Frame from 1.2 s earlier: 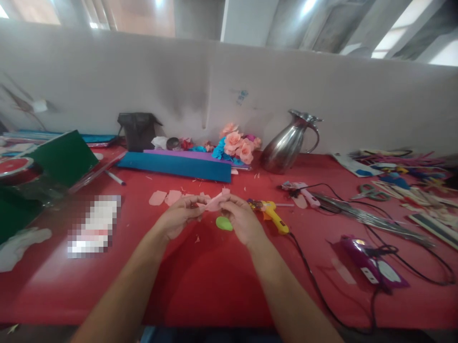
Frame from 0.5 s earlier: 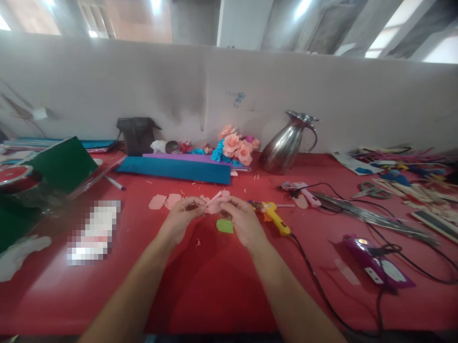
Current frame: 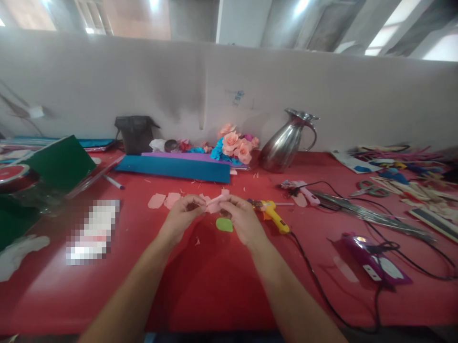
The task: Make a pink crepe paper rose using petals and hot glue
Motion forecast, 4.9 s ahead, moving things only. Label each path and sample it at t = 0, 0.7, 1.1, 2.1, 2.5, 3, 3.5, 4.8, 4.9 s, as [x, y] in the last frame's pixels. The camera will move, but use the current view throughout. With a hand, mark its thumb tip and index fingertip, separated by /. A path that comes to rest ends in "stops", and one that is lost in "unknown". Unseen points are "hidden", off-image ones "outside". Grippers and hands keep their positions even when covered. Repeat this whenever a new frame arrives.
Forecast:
pink crepe paper rosebud on wire stem: [215, 201] [215, 202] [215, 202] [216, 206] [214, 207] [212, 207] [214, 208] [210, 198] [207, 194]
left hand: [207, 207]/[206, 205] [207, 207]/[208, 205] [205, 206]/[207, 207] [210, 208]/[205, 214] [208, 207]/[202, 213] [208, 209]/[202, 215] [208, 210]/[204, 218] [209, 205]/[209, 209] [208, 202]/[207, 206]
right hand: [220, 202]/[216, 202] [218, 203]/[215, 202] [218, 203]/[215, 202] [217, 206]/[217, 201] [217, 204]/[215, 202] [216, 204]/[214, 204] [216, 206]/[217, 205] [216, 201]/[219, 201] [209, 207]/[214, 207]

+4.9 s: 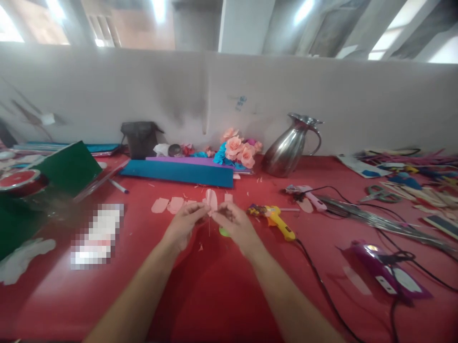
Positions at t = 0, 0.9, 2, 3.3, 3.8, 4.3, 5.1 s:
left hand: [211, 207]/[210, 211] [210, 207]/[209, 214] [208, 211]/[204, 217] [210, 214]/[201, 217] [209, 214]/[207, 214] stops
right hand: [213, 212]/[217, 213] [209, 217]/[207, 220] [205, 221]/[204, 224] [203, 221]/[200, 223] stops

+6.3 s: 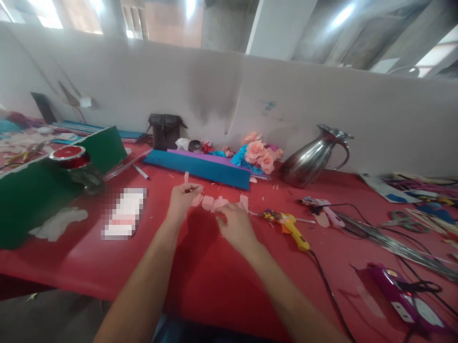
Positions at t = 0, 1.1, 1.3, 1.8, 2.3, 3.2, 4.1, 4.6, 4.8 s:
pink crepe paper rosebud on wire stem: [186, 179] [209, 189] [205, 188] [200, 184] [231, 216] [233, 220] [227, 210] [235, 223] [236, 224]
pink crepe paper petal: hidden [212, 207] [213, 208] [217, 205] [235, 247] [231, 247] [239, 234] [232, 249] [232, 249]
yellow hot glue gun: [290, 225] [290, 225] [290, 225] [289, 226] [289, 226] [294, 257] [324, 260] [276, 267] [273, 265]
left hand: [201, 187]/[201, 188] [209, 202]/[214, 199] [209, 199]/[212, 199] [218, 199]/[215, 199] [234, 240]/[232, 239] [229, 241]/[229, 242] [238, 230]/[232, 231] [230, 244]/[230, 244] [230, 243]/[229, 244]
right hand: [220, 216]/[215, 213] [220, 200]/[215, 200] [219, 198]/[215, 199] [217, 207]/[216, 206] [293, 236]/[294, 231] [283, 263]/[285, 271] [310, 256]/[302, 265] [272, 274]/[269, 282] [268, 272]/[264, 272]

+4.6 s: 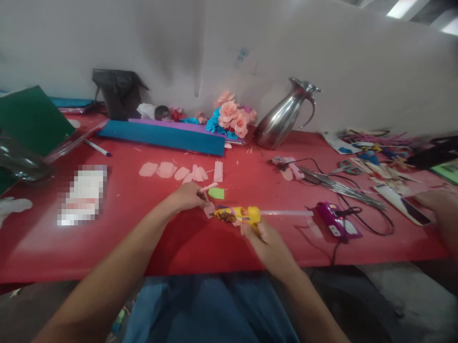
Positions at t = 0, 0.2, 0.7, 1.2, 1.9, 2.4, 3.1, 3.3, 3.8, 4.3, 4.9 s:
pink crepe paper rosebud on wire stem: [210, 187] [211, 187] [212, 189] [213, 189] [210, 184] [201, 171] [209, 154] [214, 158] [220, 162] stops
pink crepe paper petal: [209, 210] [209, 210] [209, 209] [211, 210] [211, 206] [210, 182] [226, 167] [225, 166] [225, 166] [225, 167] [223, 170]
yellow hot glue gun: [247, 216] [244, 216] [245, 214] [249, 213] [256, 200] [249, 175] [266, 181] stops
left hand: [207, 205]/[207, 206] [207, 205]/[206, 206] [206, 210]/[208, 208] [209, 211]/[209, 209] [209, 203]/[208, 203] [208, 178]/[206, 170] [206, 163]/[209, 167] [211, 167]/[212, 171] [218, 171]/[215, 176] stops
right hand: [242, 222]/[241, 230] [240, 221]/[238, 223] [240, 220]/[239, 221] [244, 218]/[242, 218] [254, 203]/[250, 210] [250, 176]/[247, 171] [229, 162]/[224, 163] [229, 159]/[225, 162] [230, 161]/[226, 162] [228, 160]/[224, 163] [227, 161]/[223, 165]

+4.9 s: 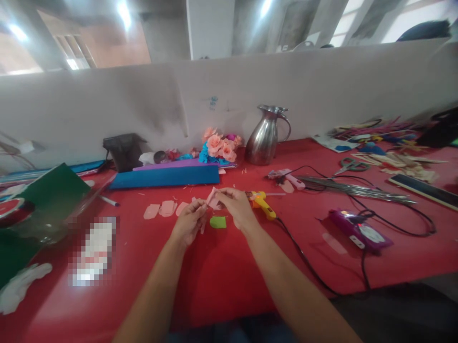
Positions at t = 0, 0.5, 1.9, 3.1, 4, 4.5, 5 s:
pink crepe paper rosebud on wire stem: [211, 196] [211, 197] [211, 195] [202, 191] [198, 190] stops
pink crepe paper petal: [214, 200] [213, 201] [213, 199] [205, 191] [201, 191] [201, 191] hidden
left hand: [209, 204]/[207, 205] [209, 205]/[208, 205] [208, 202]/[208, 209] [202, 199]/[203, 200] stops
right hand: [214, 192]/[213, 195] [212, 197]/[212, 198] [214, 197]/[213, 202] [208, 200]/[208, 202] [201, 209]/[198, 216] [201, 211]/[204, 220] [200, 212]/[197, 218]

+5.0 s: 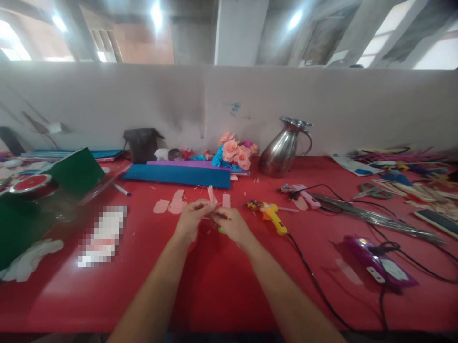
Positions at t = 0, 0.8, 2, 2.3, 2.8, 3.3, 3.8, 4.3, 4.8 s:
right hand: [211, 215]/[207, 221] [213, 212]/[210, 216] [219, 205]/[217, 207] [215, 208]/[213, 209] [210, 213]/[207, 214] [208, 214]/[204, 217] [207, 215]/[203, 216] [207, 214]/[201, 213] [210, 214]/[205, 215]

